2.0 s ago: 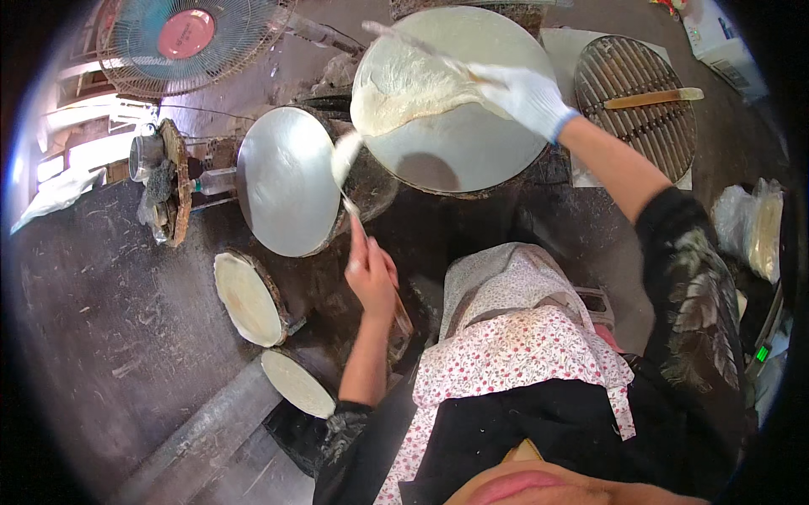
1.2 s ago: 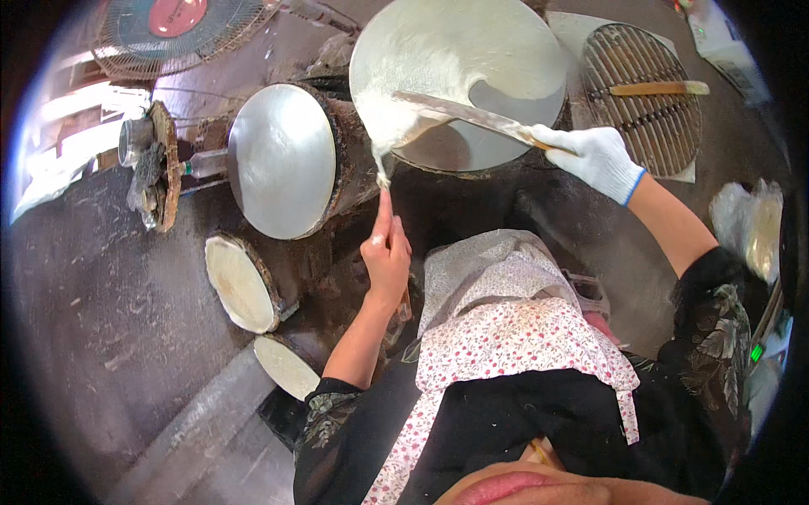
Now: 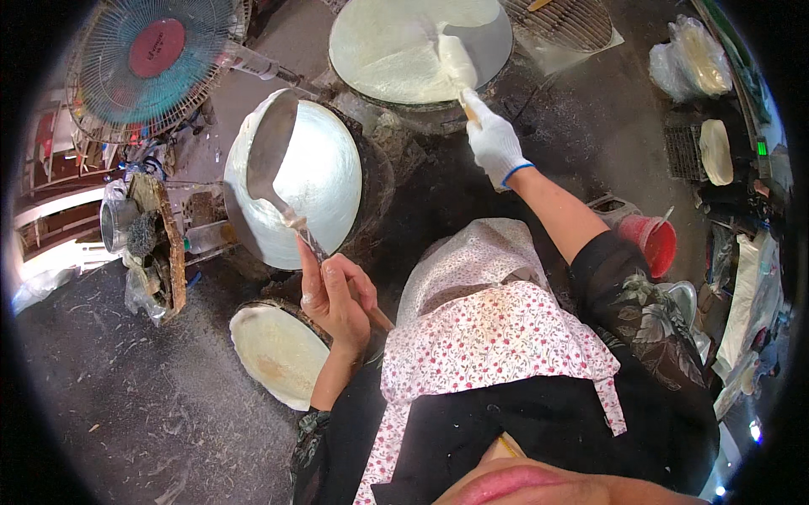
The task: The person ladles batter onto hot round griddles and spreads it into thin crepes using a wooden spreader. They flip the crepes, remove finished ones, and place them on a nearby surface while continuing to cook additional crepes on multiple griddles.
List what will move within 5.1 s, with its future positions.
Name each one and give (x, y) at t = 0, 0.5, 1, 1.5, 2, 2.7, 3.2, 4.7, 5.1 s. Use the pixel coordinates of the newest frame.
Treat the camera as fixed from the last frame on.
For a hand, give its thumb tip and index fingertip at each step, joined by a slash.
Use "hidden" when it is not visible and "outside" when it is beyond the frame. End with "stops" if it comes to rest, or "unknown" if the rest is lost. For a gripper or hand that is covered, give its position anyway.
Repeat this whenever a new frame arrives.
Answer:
metal ladle with wooden handle: (301, 230) (338, 198) (392, 172) (410, 143) (413, 126) (410, 62) (449, 105) (329, 179) (288, 192)
long flat spreader with wooden handle: (456, 78) (464, 71) (427, 125) (503, 35) (506, 36) (493, 26) (444, 63) (383, 129) (344, 148)
left hand: (325, 265)/(295, 231) (360, 242)/(331, 199) (417, 220)/(383, 172) (442, 185)/(402, 146) (438, 165)/(406, 127) (414, 47)/(400, 39) (440, 97)/(451, 96) (319, 175)/(317, 159) (286, 189)/(266, 174)
right hand: (458, 114)/(450, 81) (487, 129)/(481, 103) (480, 147)/(455, 123) (527, 71)/(516, 47) (524, 90)/(521, 73) (523, 72)/(520, 59) (494, 96)/(484, 81) (428, 181)/(421, 154) (378, 196)/(373, 168)

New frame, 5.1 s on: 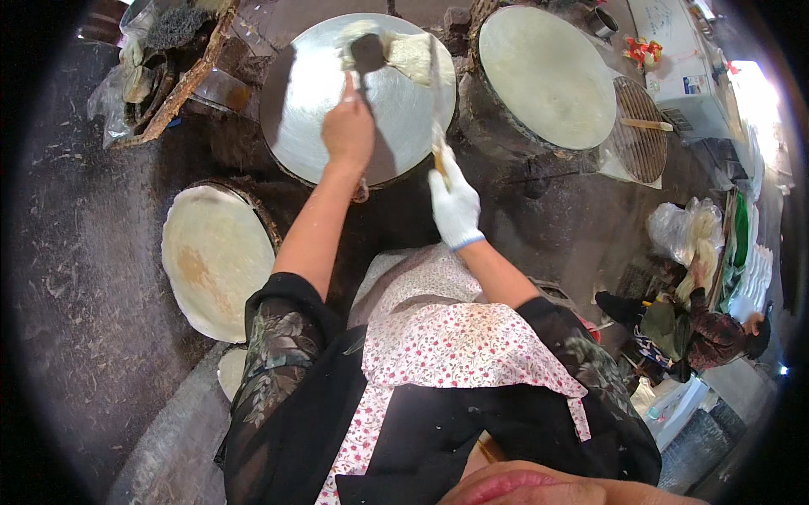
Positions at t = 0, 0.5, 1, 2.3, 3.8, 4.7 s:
metal ladle with wooden handle: (355, 104) (312, 164) (303, 208) (337, 238) (362, 244) (290, 217)
long flat spreader with wooden handle: (437, 107) (402, 83) (427, 86) (394, 54) (350, 51) (333, 125)
left hand: (356, 100)/(348, 71) (326, 198)/(312, 162) (318, 244)/(300, 206) (365, 274)/(339, 245) (395, 271)/(367, 249) (313, 228)/(284, 213)
right hand: (434, 169)/(446, 143) (413, 145)/(424, 115) (425, 133)/(434, 103) (417, 99)/(408, 79) (399, 86)/(379, 74) (392, 110)/(374, 108)

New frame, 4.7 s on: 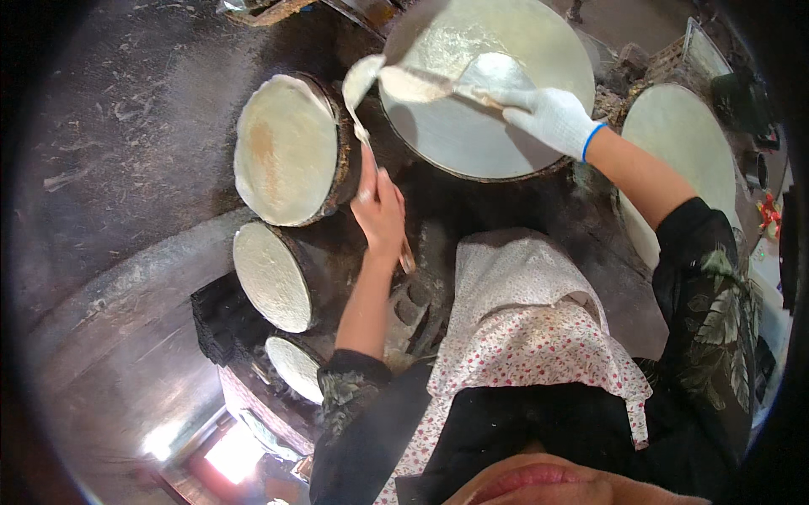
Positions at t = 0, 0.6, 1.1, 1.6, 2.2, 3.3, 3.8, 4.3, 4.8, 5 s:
metal ladle with wooden handle: (368, 151) (390, 180) (209, 262) (260, 261) (341, 259) (377, 304) (403, 292) (380, 271) (358, 266) (354, 264)
long flat spreader with wooden handle: (455, 91) (475, 121) (408, 124) (458, 128) (400, 136) (547, 145) (529, 88) (495, 115) (574, 137) (519, 115)
left hand: (382, 173)/(365, 145) (403, 209)/(389, 180) (249, 287)/(199, 255) (275, 288)/(258, 254) (339, 293)/(351, 277) (389, 334)/(401, 316) (410, 324)/(421, 307) (385, 308)/(397, 292) (362, 300)/(375, 285) (358, 296)/(370, 280)
right hand: (518, 112)/(504, 98) (551, 167)/(536, 141) (441, 201)/(431, 163) (438, 195)/(458, 161) (414, 203)/(412, 173) (531, 210)/(534, 180) (543, 179)/(547, 149) (513, 175)/(517, 152) (551, 174)/(562, 151) (530, 185)/(540, 163)

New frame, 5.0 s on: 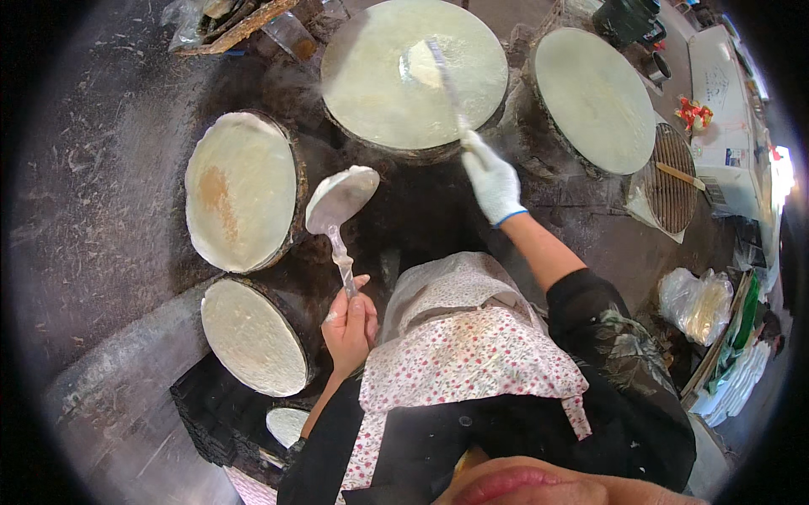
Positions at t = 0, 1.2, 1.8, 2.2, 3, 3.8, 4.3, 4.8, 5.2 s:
metal ladle with wooden handle: (344, 265) (375, 146) (393, 166) (361, 298) (357, 405) (357, 419) (404, 398) (413, 394) (414, 398)
long flat spreader with wooden handle: (450, 91) (441, 97) (506, 50) (460, 81) (359, 237) (365, 290) (371, 223) (367, 210) (386, 261)
left hand: (358, 297)/(365, 278) (372, 141)/(380, 144) (378, 152)/(397, 139) (344, 299)/(357, 265) (357, 419)/(355, 394) (369, 434)/(357, 409) (412, 413)/(405, 391) (420, 408)/(416, 386) (422, 412)/(416, 391)
right hand: (479, 145)/(480, 125) (484, 145)/(478, 128) (543, 104)/(529, 86) (489, 117)/(486, 103) (425, 255)/(405, 238) (387, 241)/(373, 243) (355, 188)/(353, 189) (352, 172)/(350, 168) (367, 235)/(363, 236)

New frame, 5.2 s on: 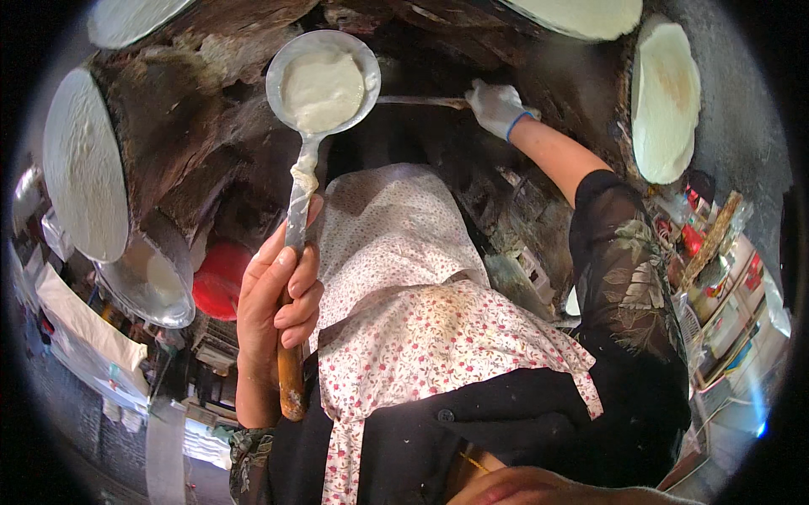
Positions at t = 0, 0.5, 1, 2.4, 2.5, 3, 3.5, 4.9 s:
metal ladle with wooden handle: (300, 208) (283, 225) (300, 220) (304, 243) (314, 237) (311, 222) (384, 158) (458, 144)
long flat spreader with wooden handle: (427, 101) (423, 47) (430, 48) outside outside outside (742, 124) hidden
pale lightly browned crepe: (575, 15) (575, 15) (575, 15) (575, 15) (575, 15) (575, 15) (776, 169) (675, 135)
left hand: (284, 247)/(305, 202) (277, 269)/(292, 222) (291, 268)/(306, 221) (286, 274)/(317, 217) (293, 278)/(324, 219) (277, 257)/(317, 202) (343, 195)/(395, 154) (425, 179)/(452, 147)
right hand: (479, 104)/(473, 92) (475, 39)/(482, 42) (479, 41)/(485, 42) (532, 69)/(575, 30) (507, 51)/outside (573, 14)/(574, 13) (739, 199)/(744, 197) (694, 182)/(690, 179)

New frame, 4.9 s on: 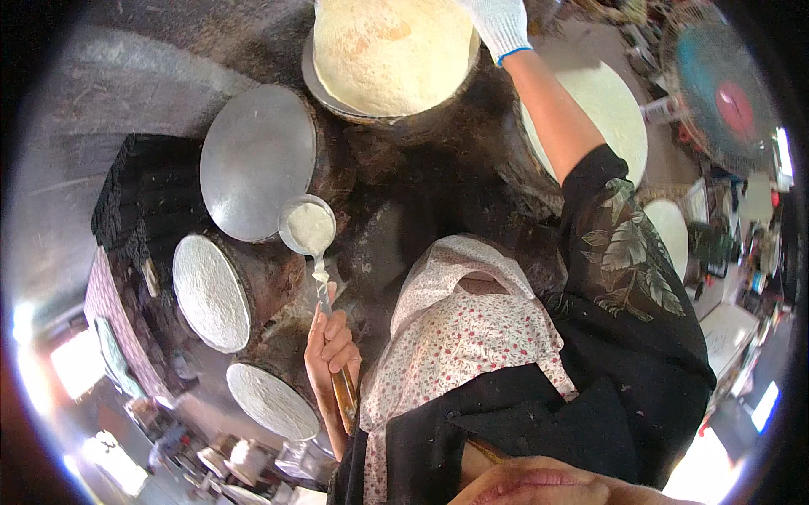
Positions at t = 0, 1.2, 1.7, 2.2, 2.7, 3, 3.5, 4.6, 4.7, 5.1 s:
metal ladle with wooden handle: (322, 290) (334, 272) (338, 291) (333, 364) (308, 302) (314, 281) (319, 276) (325, 321) (319, 323) (310, 330)
long flat spreader with wooden handle: hidden (521, 167) (512, 181) (469, 141) (603, 142) (653, 148) (668, 111) hidden hidden (204, 191)
crepe with large brown patch: hidden (594, 152) (583, 143) (583, 143) (583, 143) (583, 143) (597, 138) (309, 57) (292, 46) (203, 69)
pale lightly browned crepe: (394, 50) hidden hidden hidden hidden hidden (522, 121) hidden hidden hidden
left hand: (318, 315)/(330, 288) (322, 290)/(339, 270) (328, 314)/(343, 289) (332, 381)/(336, 355) (300, 322)/(317, 294) (301, 304)/(322, 276) (310, 298)/(326, 270) (325, 334)/(321, 312) (325, 340)/(321, 316) (319, 351)/(312, 324)
right hand: outside (576, 195)/(581, 191) (548, 220)/(553, 200) (493, 189)/(497, 159) (636, 165)/(633, 170) (628, 165)/(627, 168) (647, 131)/(650, 129) outside outside (298, 69)/(286, 49)

